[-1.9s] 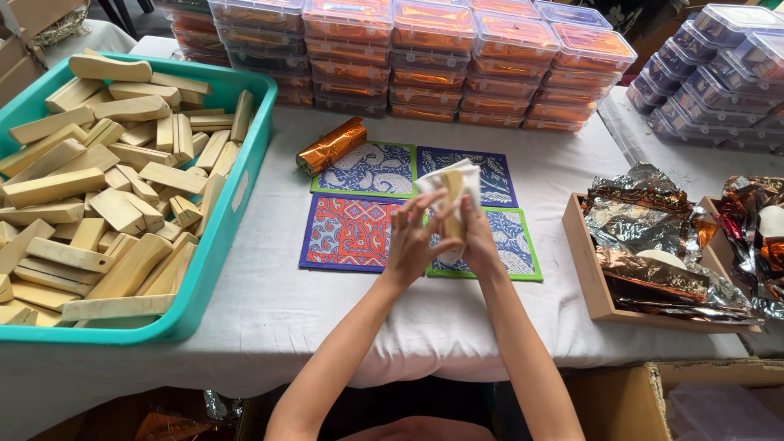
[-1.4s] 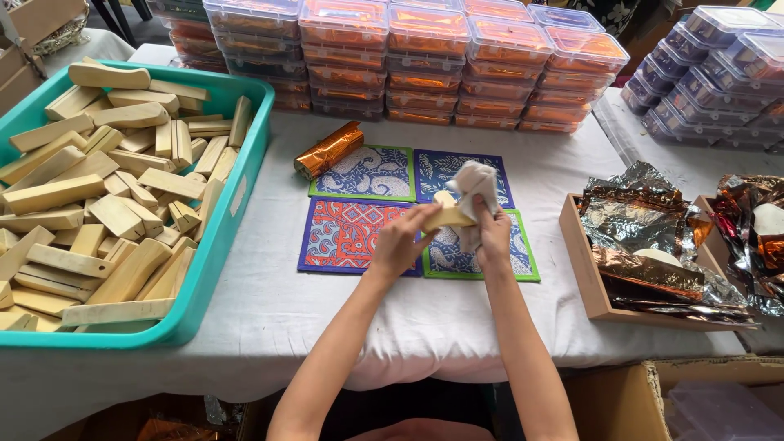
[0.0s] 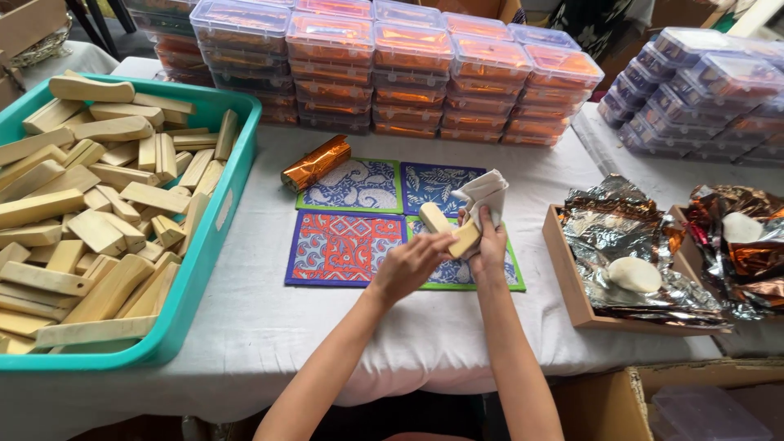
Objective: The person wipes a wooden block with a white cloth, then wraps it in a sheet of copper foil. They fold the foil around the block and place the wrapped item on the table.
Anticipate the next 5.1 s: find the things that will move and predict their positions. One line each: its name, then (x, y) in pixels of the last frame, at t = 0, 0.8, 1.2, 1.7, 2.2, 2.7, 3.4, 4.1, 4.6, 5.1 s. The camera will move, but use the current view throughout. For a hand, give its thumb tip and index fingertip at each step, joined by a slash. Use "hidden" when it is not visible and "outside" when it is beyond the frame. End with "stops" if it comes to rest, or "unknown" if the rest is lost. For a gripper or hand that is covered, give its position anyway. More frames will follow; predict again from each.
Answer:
white cloth: (483, 198) (435, 210) (441, 209) (452, 195) (446, 195) (428, 212) (480, 195) (460, 194) (440, 206) (436, 205)
curved pale wooden block: (464, 239) (415, 210) (423, 222) (432, 222) (449, 241) (431, 211) (456, 228) (457, 238) (435, 204) (415, 206)
left hand: (444, 254)/(448, 231) (433, 246)/(399, 192) (414, 219)/(384, 190) (422, 230)/(406, 225) (452, 270)/(441, 228) (440, 247)/(404, 193) (429, 242)/(428, 219) (456, 273)/(457, 247) (432, 241)/(423, 206) (432, 239)/(397, 190)
right hand: (485, 207)/(478, 203) (437, 220)/(426, 222) (446, 215)/(433, 217) (468, 205)/(453, 200) (468, 206)/(443, 206) (439, 215)/(426, 210) (483, 204)/(473, 200) (468, 206)/(448, 204) (444, 213)/(427, 206) (437, 217)/(430, 216)

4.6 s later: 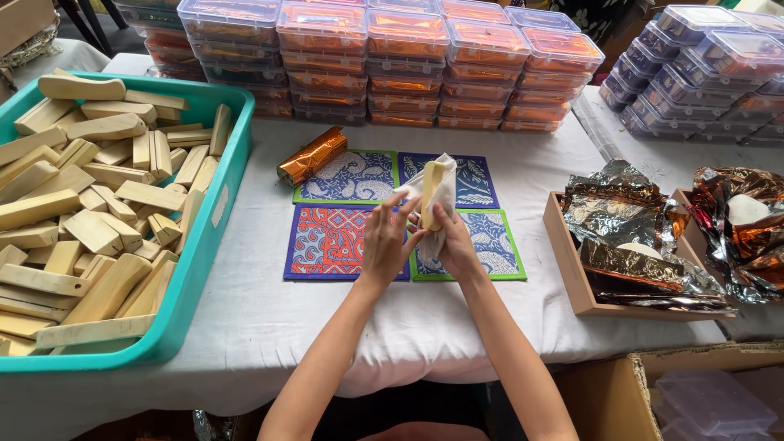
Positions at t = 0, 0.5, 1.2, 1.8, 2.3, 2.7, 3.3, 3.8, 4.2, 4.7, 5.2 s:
white cloth: (435, 198) (432, 197) (477, 185) (523, 202) (524, 211) stops
curved pale wooden block: (431, 196) (411, 199) (391, 205) (382, 200) (386, 200) (387, 202) (391, 211) (412, 228) (410, 224) stops
curved pale wooden block: (429, 213) (429, 213) (429, 213) (429, 213) (430, 210) (436, 214) (432, 205) (418, 223) (418, 223) (416, 222) (422, 219)
left hand: (429, 234)/(419, 198) (429, 231)/(392, 183) (409, 216)/(383, 187) (395, 207)/(373, 186) (394, 204)/(378, 188) (397, 207)/(381, 190) (398, 209)/(383, 193) (417, 222)/(406, 210) (422, 225)/(408, 208) (427, 237)/(415, 217) (431, 247)/(400, 190)
right hand: (441, 204)/(424, 199) (433, 209)/(426, 209) (474, 194)/(482, 180) (500, 213)/(510, 199) (429, 218)/(447, 183) (443, 216)/(459, 195) (448, 201)/(439, 198) (435, 209)/(419, 214) (432, 213)/(418, 208) (441, 206)/(420, 200) (420, 231)/(420, 208)

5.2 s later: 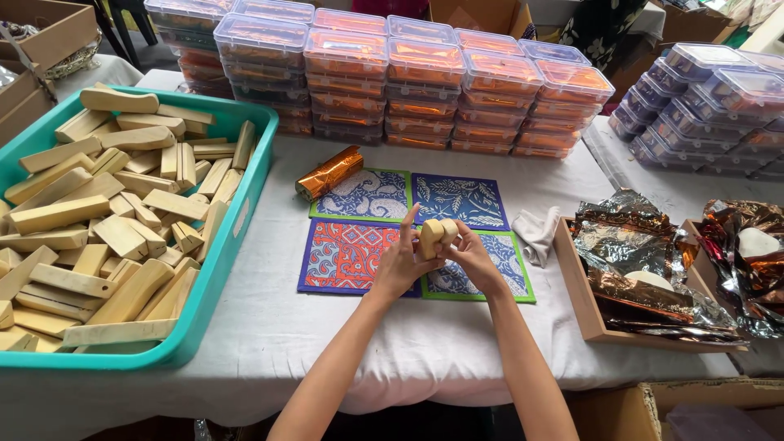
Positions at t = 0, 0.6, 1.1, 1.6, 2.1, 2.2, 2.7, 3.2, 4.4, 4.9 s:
curved pale wooden block: (447, 235) (463, 236) (427, 251) (428, 252) (430, 250) (430, 252) (430, 250) (431, 248) (432, 240) (429, 241)
left hand: (445, 264)/(417, 207) (449, 258)/(431, 226) (417, 258)/(413, 231) (411, 254)/(415, 228) (412, 253)/(415, 226) (412, 253)/(416, 225) (408, 255)/(415, 226) (409, 251)/(414, 223) (408, 244)/(415, 216) (411, 231)/(382, 186)
right hand: (436, 248)/(436, 225) (456, 232)/(456, 220) (437, 251)/(436, 226) (470, 223)/(482, 210) (495, 233)/(506, 218) (492, 229)/(505, 214) (443, 259)/(443, 227) (444, 256)/(443, 225) (448, 248)/(447, 222) (495, 214)/(536, 183)

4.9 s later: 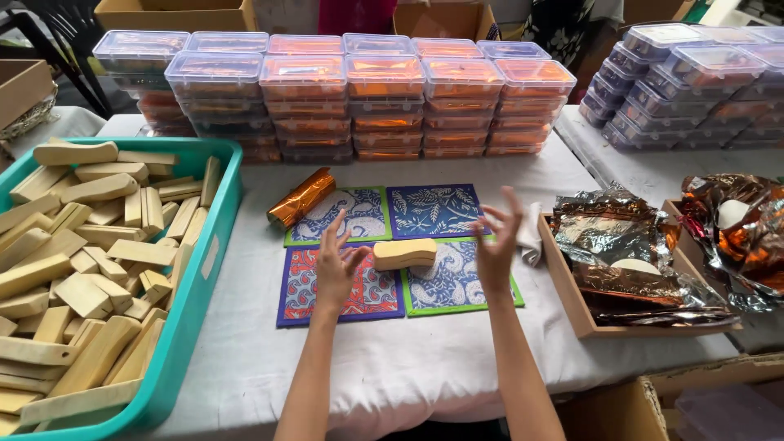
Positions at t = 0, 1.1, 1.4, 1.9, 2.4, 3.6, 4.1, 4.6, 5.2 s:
copper and silver foil sheet: hidden hidden hidden (585, 214) (597, 210) (618, 209) (628, 207) (630, 217) (619, 224)
left hand: (378, 253)/(346, 209) (514, 302)/(515, 282) (543, 300)/(544, 288) (530, 291)/(529, 282) (557, 242)/(550, 239) (576, 220)/(576, 212) (595, 208)/(591, 208) (596, 213)/(591, 211) (601, 196)/(598, 196)
right hand: (460, 225)/(498, 188) (612, 287)/(618, 282) (601, 257)/(596, 247) (580, 238)/(581, 224) (600, 248)/(593, 238) (595, 269)/(589, 223) (604, 266)/(605, 217) (617, 271)/(609, 228) (628, 292)/(609, 250)

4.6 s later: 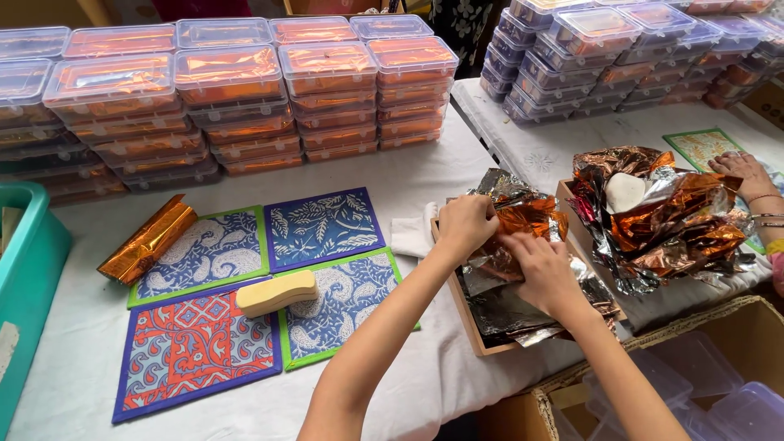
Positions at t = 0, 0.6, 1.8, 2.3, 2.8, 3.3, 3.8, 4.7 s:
curved pale wooden block: (277, 289) (277, 289) (277, 289) (277, 289) (282, 301) (336, 237) (278, 275) (238, 314)
curved pale wooden block: (281, 303) (281, 303) (281, 303) (281, 303) (278, 316) (331, 249) (273, 289) (228, 334)
copper and silver foil sheet: (527, 220) (518, 228) (231, 147) (202, 251) (197, 250) (245, 269) (256, 258) (248, 260)
left hand: (494, 219)/(490, 217) (498, 199)/(495, 199) (315, 208)/(304, 211) (256, 299)/(251, 293) (259, 305)/(254, 287) (289, 320)/(281, 301) (275, 321)/(255, 270) (295, 336)/(298, 316)
right hand: (520, 280)/(507, 236) (531, 304)/(510, 259) (469, 212)/(481, 171) (292, 265)/(299, 238) (290, 321)/(282, 284) (344, 255)/(361, 227) (295, 296)/(293, 257) (265, 334)/(256, 292)

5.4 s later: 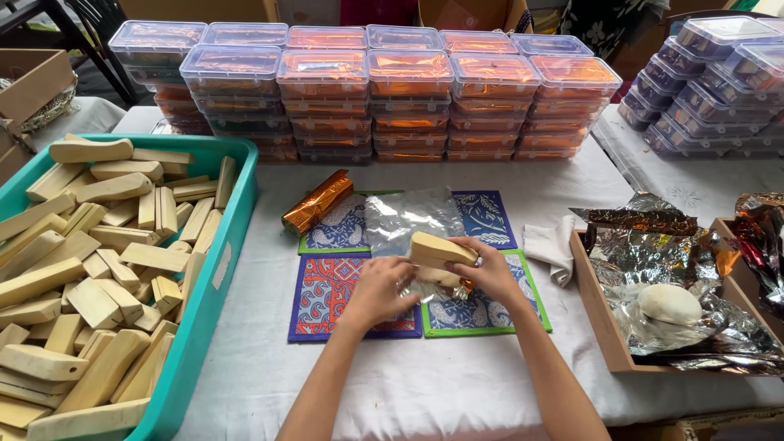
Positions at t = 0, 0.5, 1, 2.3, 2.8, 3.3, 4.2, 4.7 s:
curved pale wooden block: (442, 247) (430, 263) (426, 259) (429, 261) (431, 257) (432, 255) hidden hidden
curved pale wooden block: (439, 260) (430, 276) (429, 270) (431, 274) (434, 270) (434, 266) hidden hidden
copper and silver foil sheet: (413, 233) (415, 234) (415, 234) (415, 234) (416, 232) (418, 224) (418, 250) (418, 257)
left hand: (421, 296)/(416, 267) (416, 288)/(414, 256) (418, 283)/(407, 253) (433, 296)/(418, 262) (423, 289)/(423, 262) (416, 279)/(410, 264) (417, 268)/(413, 261) (414, 266)/(407, 257)
right hand: (448, 267)/(448, 240) (438, 276)/(436, 253) (450, 276)/(453, 234) (450, 282)/(448, 249) (447, 281)/(447, 247) (443, 290)/(439, 242) (449, 265)/(450, 263) (449, 265)/(451, 268)

